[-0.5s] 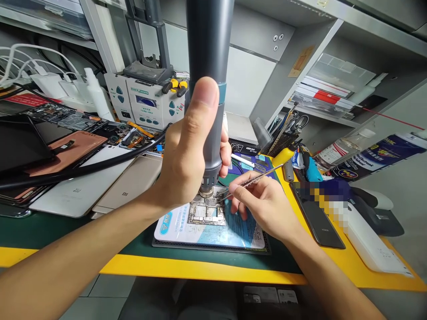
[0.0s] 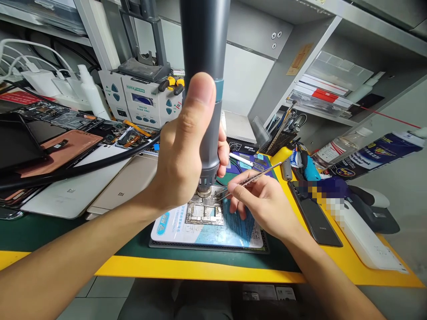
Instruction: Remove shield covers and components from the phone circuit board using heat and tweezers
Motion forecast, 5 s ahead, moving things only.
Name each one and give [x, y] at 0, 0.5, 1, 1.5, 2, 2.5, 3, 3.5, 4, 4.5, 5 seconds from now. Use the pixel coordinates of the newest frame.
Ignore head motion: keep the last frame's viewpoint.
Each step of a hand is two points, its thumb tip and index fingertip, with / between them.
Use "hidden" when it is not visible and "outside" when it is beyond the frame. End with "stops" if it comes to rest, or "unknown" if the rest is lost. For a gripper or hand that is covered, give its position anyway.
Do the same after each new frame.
dark grey hot air gun handpiece: [206, 82] [206, 84] [207, 86] [207, 88] [206, 88] [206, 90] [208, 91] [205, 90] [202, 88] stops
metal tweezers: [250, 180] [250, 181] [252, 180] [253, 181] [252, 181] [252, 183] [255, 181] [255, 182] [255, 183] [248, 189] [247, 190]
left hand: [196, 27]/[225, 142] [198, 28]/[228, 144] [196, 30]/[228, 143] [202, 30]/[228, 142] [204, 33]/[229, 141] [199, 35]/[227, 144] unknown
right hand: [221, 184]/[228, 189] [221, 189]/[230, 190] [223, 190]/[231, 192] [223, 190]/[232, 192] [221, 188]/[229, 192] [221, 185]/[230, 194] [226, 182]/[236, 196] [228, 184]/[238, 199] [229, 180]/[237, 198] [224, 183]/[233, 214] [222, 186]/[228, 208]

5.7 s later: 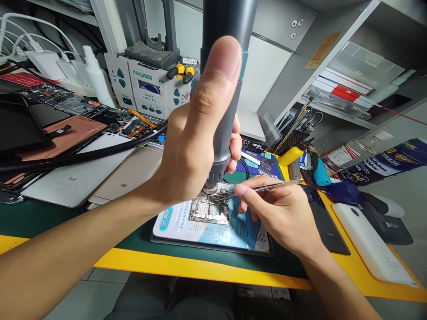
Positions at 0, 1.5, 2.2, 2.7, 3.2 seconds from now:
metal tweezers: [258, 190] [259, 191] [262, 194] [262, 196] [263, 198]
right hand: [229, 185]/[238, 208] [232, 188]/[235, 201] [231, 193]/[233, 199] [233, 194]/[235, 202] [233, 196]/[235, 204]

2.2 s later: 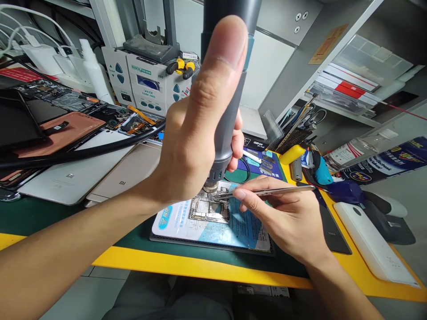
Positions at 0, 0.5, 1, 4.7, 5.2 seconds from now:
dark grey hot air gun handpiece: [228, 58] [228, 58] [228, 59] [234, 115] [234, 116]
metal tweezers: [264, 193] [264, 195] [266, 197] [274, 200] [275, 200]
right hand: [232, 191]/[234, 198] [234, 192]/[236, 201] [234, 194]/[236, 203] [230, 193]/[236, 215] [230, 195]/[237, 215]

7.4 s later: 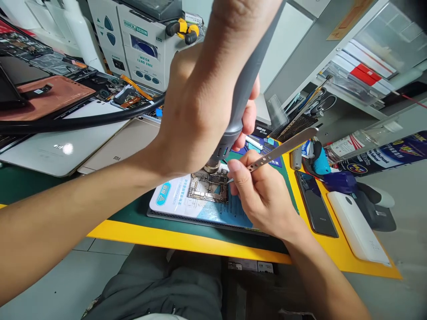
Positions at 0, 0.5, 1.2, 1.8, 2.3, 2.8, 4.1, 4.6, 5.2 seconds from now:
metal tweezers: [268, 157] [267, 157] [299, 155] [293, 149] [301, 146] [305, 151] [298, 145] [300, 145] [310, 145]
right hand: [227, 166]/[236, 186] [225, 163]/[237, 189] [290, 137]/[265, 167] [293, 126]/[271, 157] [310, 115]/[272, 150] [325, 118]/[274, 150] [305, 120]/[274, 146] [306, 119]/[279, 145] [322, 118]/[284, 145]

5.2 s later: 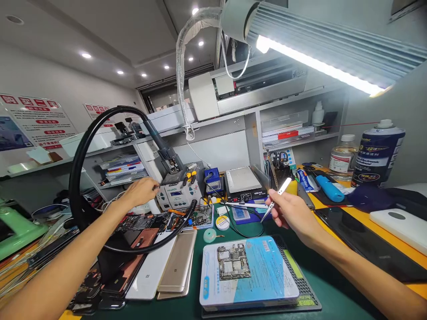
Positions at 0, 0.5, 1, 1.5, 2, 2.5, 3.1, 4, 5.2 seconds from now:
metal tweezers: [276, 199] [277, 198] [278, 197] [278, 197] [276, 197] [274, 187] [241, 229] [203, 225] [223, 257]
grey rotary grinder pen: [306, 197] [306, 197] [306, 197] [306, 197] [306, 197] [306, 197] [306, 197] hidden [273, 221]
right hand: [262, 187]/[267, 204] [262, 189]/[266, 203] [264, 191]/[277, 205] [263, 192]/[276, 203] [260, 195]/[274, 203] [274, 193]/[269, 191] [251, 275]/[246, 221] [295, 199]/[301, 192] [264, 201]/[286, 216]

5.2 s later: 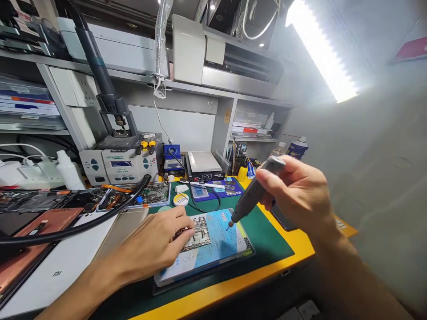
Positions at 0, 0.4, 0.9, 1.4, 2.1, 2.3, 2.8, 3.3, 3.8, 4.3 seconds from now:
metal tweezers: [187, 230] [192, 237] [194, 237] [195, 239] [193, 238] [194, 238] [194, 238] [196, 240] [194, 237] [194, 237]
grey rotary grinder pen: [256, 188] [231, 193] [240, 180] [238, 179] [235, 179] [237, 179] [237, 179] [239, 178] stops
left hand: [194, 228]/[191, 242] [188, 233]/[189, 245] [189, 236]/[192, 246] [190, 237]/[195, 243] [188, 238]/[192, 246] [186, 237]/[193, 244] [187, 237]/[196, 243] [191, 246]/[197, 238] [188, 238]/[194, 244] [185, 237]/[191, 247]
right hand: [252, 171]/[265, 185] [216, 191]/[230, 202] [211, 199]/[224, 214] [202, 204]/[217, 216] [198, 208]/[209, 220] [197, 209]/[212, 219] [198, 209]/[214, 221] [199, 210]/[214, 222] [198, 211]/[214, 223] [198, 211]/[218, 222]

